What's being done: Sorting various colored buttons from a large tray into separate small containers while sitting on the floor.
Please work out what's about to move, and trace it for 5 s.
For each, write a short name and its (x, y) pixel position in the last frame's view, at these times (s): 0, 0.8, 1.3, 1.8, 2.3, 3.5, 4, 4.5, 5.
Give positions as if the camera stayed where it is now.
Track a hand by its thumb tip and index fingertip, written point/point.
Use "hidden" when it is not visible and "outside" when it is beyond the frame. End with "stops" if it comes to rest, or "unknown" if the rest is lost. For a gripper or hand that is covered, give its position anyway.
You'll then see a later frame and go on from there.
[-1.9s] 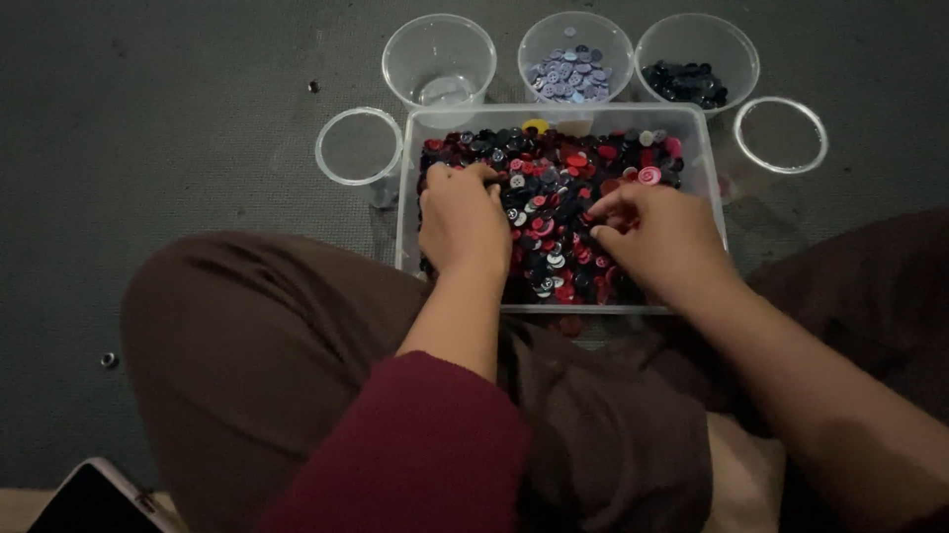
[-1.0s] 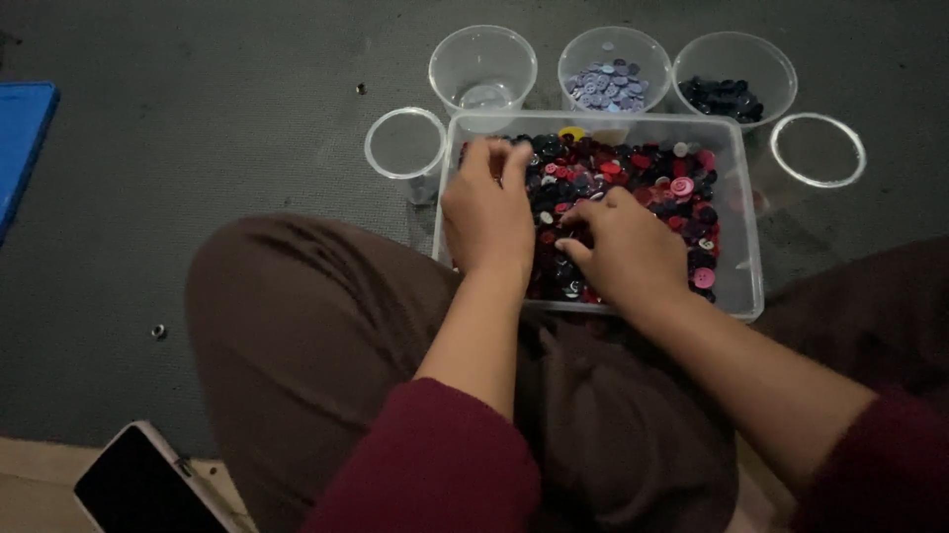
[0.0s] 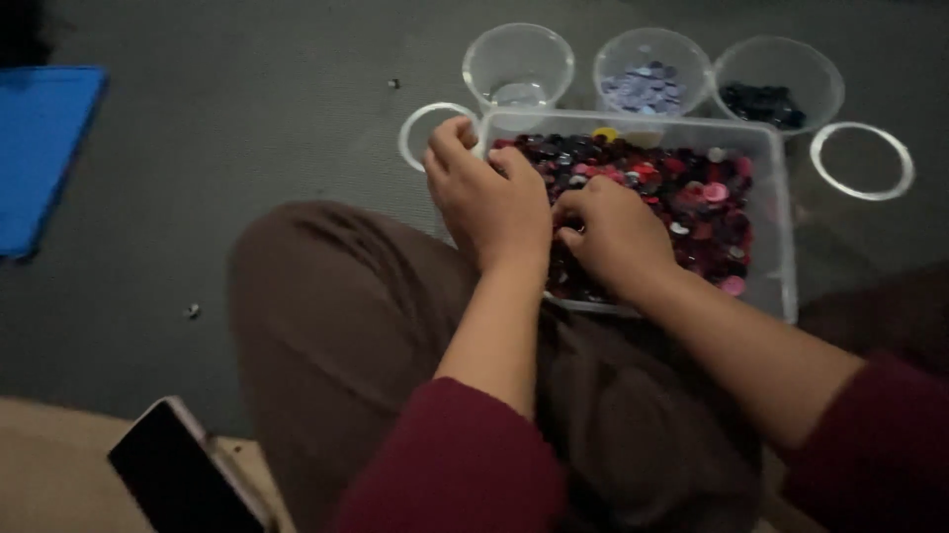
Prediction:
left hand: (492, 161)/(468, 129) (582, 194)/(581, 167) (576, 189)/(580, 180) (562, 163)/(553, 163) (480, 143)/(466, 131) (568, 189)/(557, 169) (570, 189)/(562, 184) (467, 139)/(462, 143) (499, 160)/(479, 133)
right hand: (566, 237)/(559, 220) (751, 182)/(739, 159) (635, 245)/(635, 233) (631, 188)/(629, 178) (775, 136)/(767, 131) (777, 172)/(783, 139) (679, 208)/(678, 181) (638, 253)/(641, 239) (668, 218)/(661, 202)

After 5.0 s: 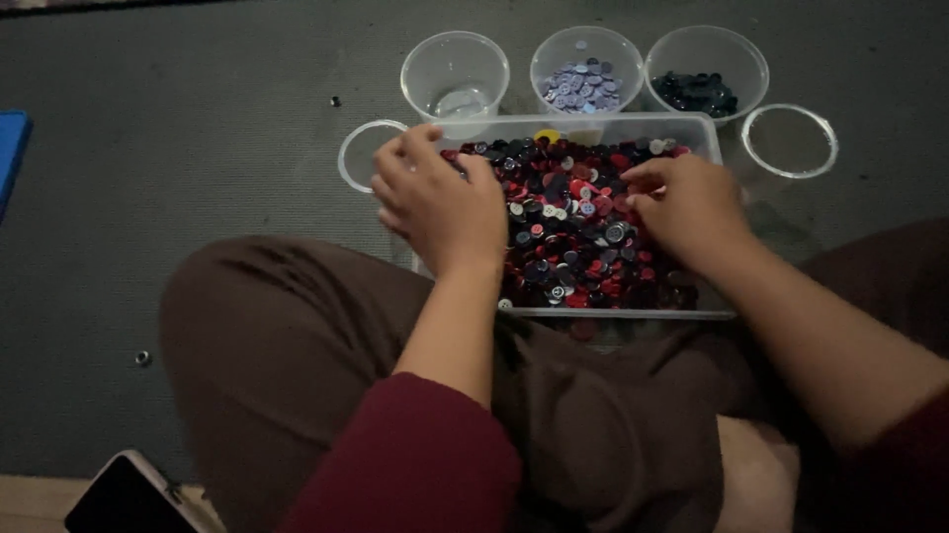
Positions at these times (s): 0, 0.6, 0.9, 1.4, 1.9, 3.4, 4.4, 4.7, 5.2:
left hand: (456, 164)/(432, 139) (530, 204)/(515, 183) (528, 220)/(519, 205) (507, 155)/(500, 146) (449, 151)/(419, 141) (480, 156)/(488, 161) (406, 173)/(351, 155) (526, 192)/(500, 162) (556, 221)/(550, 219)
right hand: (635, 208)/(627, 193) (748, 134)/(735, 120) (799, 129)/(799, 92) (637, 208)/(641, 194) (635, 219)/(630, 204) (601, 201)/(597, 193) (814, 125)/(823, 112) (717, 181)/(720, 160) (630, 243)/(632, 225)

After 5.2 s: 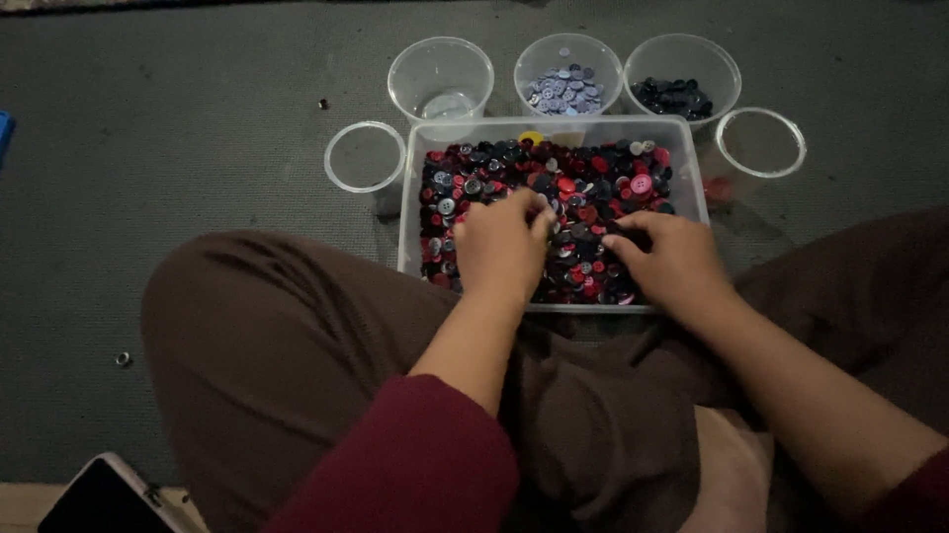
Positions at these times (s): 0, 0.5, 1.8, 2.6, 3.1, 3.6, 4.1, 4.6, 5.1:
large pink button: (641, 184) (641, 184) (641, 184) (641, 184) (642, 183) (636, 188) (640, 192) (627, 215) (645, 202)
left hand: (547, 221)/(541, 219) (519, 214)/(517, 202) (558, 207)/(550, 202) (395, 165)/(371, 155) (529, 215)/(516, 206) (598, 177)/(586, 167) (588, 185)/(586, 184) (545, 207)/(543, 201) (479, 166)/(471, 157)
right hand: (618, 244)/(620, 226) (640, 228)/(608, 220) (614, 225)/(620, 221) (773, 138)/(793, 99) (648, 198)/(639, 170) (636, 216)/(634, 196) (631, 216)/(631, 195) (617, 226)/(621, 211) (649, 202)/(648, 183)

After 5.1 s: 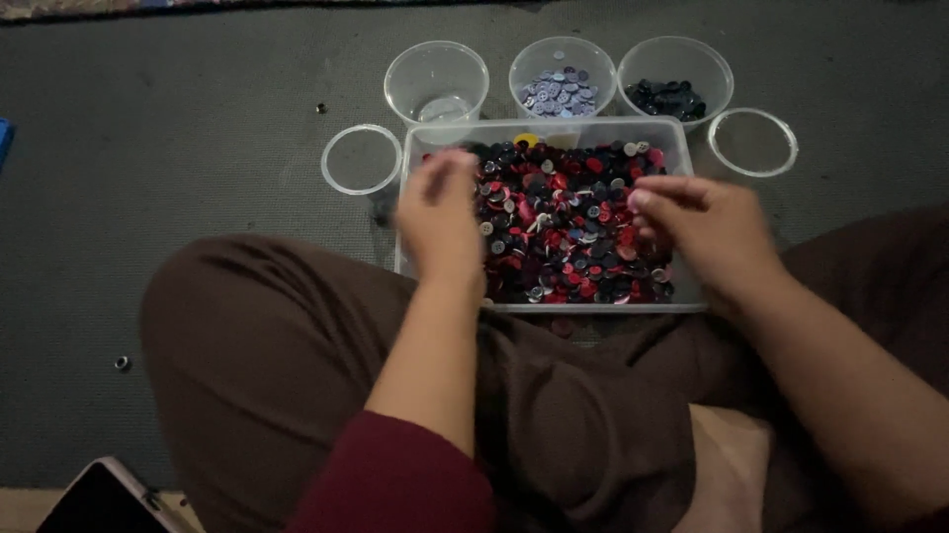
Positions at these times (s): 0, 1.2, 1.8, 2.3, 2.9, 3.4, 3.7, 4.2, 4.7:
large pink button: (636, 201) hidden (725, 175) stops
left hand: (471, 167)/(464, 159) (532, 256)/(526, 224) (522, 228)/(460, 205) (572, 252)/(535, 215) (529, 218)/(528, 197) (530, 194)/(525, 182) (559, 206)/(556, 199) (563, 216)/(561, 196) (535, 197)/(526, 172)
right hand: (640, 202)/(640, 183) (686, 178)/(682, 150) (609, 246)/(622, 224) (584, 251)/(580, 251) (612, 232)/(608, 199) (599, 246)/(591, 228) (604, 227)/(602, 203) (611, 203)/(612, 196) (647, 192)/(646, 159)

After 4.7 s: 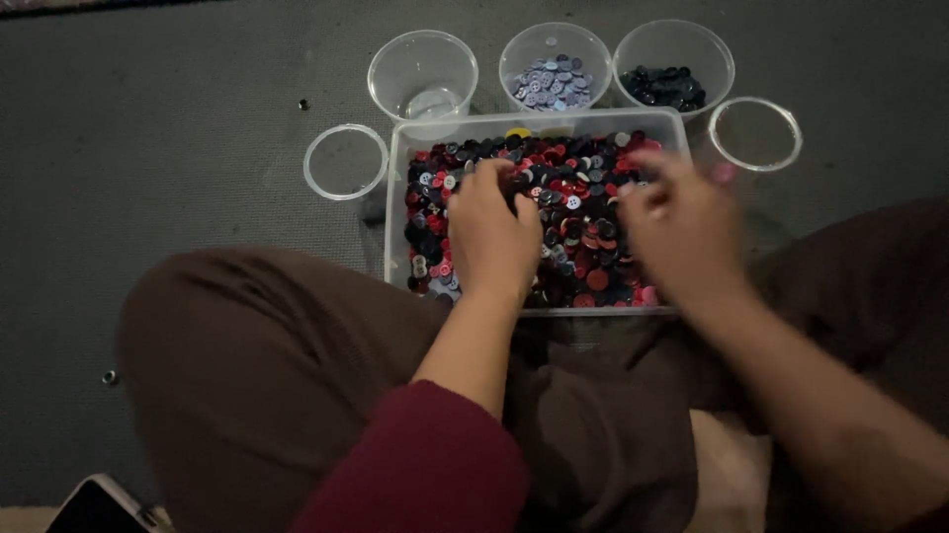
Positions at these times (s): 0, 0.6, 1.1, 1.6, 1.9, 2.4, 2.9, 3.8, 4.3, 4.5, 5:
left hand: (522, 202)/(512, 175) (520, 148)/(509, 132) (543, 151)/(529, 140) (509, 175)/(506, 167) (544, 173)/(533, 158) (471, 187)/(479, 171) (537, 185)/(528, 164) (341, 136)/(325, 132) (533, 217)/(526, 200) (543, 242)/(552, 223) (544, 205)/(546, 196)
right hand: (639, 194)/(637, 159) (627, 176)/(641, 154) (634, 158)/(643, 151) (633, 186)/(628, 187) (628, 188)/(621, 180) (632, 201)/(628, 193) (622, 213)/(620, 198) (785, 99)/(788, 90) (611, 250)/(608, 237) (604, 257)/(602, 235) (616, 261)/(611, 243)

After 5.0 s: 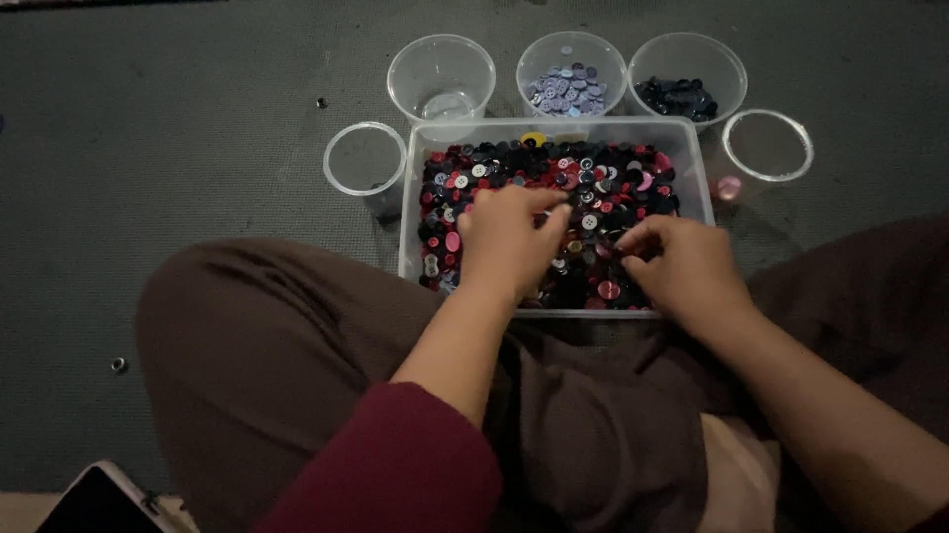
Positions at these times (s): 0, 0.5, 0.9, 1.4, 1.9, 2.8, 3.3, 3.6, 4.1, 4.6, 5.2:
small bunch of dark buttons: hidden hidden hidden hidden hidden hidden hidden (567, 233) (557, 237) (400, 158) hidden
left hand: (562, 210)/(563, 202) (364, 159)/(352, 157) (486, 177)/(478, 172) (560, 256)/(554, 262) (580, 218)/(570, 202) (576, 224)/(566, 208) (573, 239)/(569, 221) (581, 255)/(583, 229) (589, 259)/(568, 234) (431, 143)/(401, 128) (452, 163)/(427, 148)
right hand: (629, 268)/(624, 251) (744, 140)/(753, 127) (775, 168)/(794, 143) (609, 271)/(589, 270) (675, 219)/(651, 204) (620, 233)/(634, 220) (622, 237)/(616, 221) (616, 243)/(609, 225) (623, 226)/(615, 217) (748, 138)/(760, 127) (740, 166)/(747, 139)

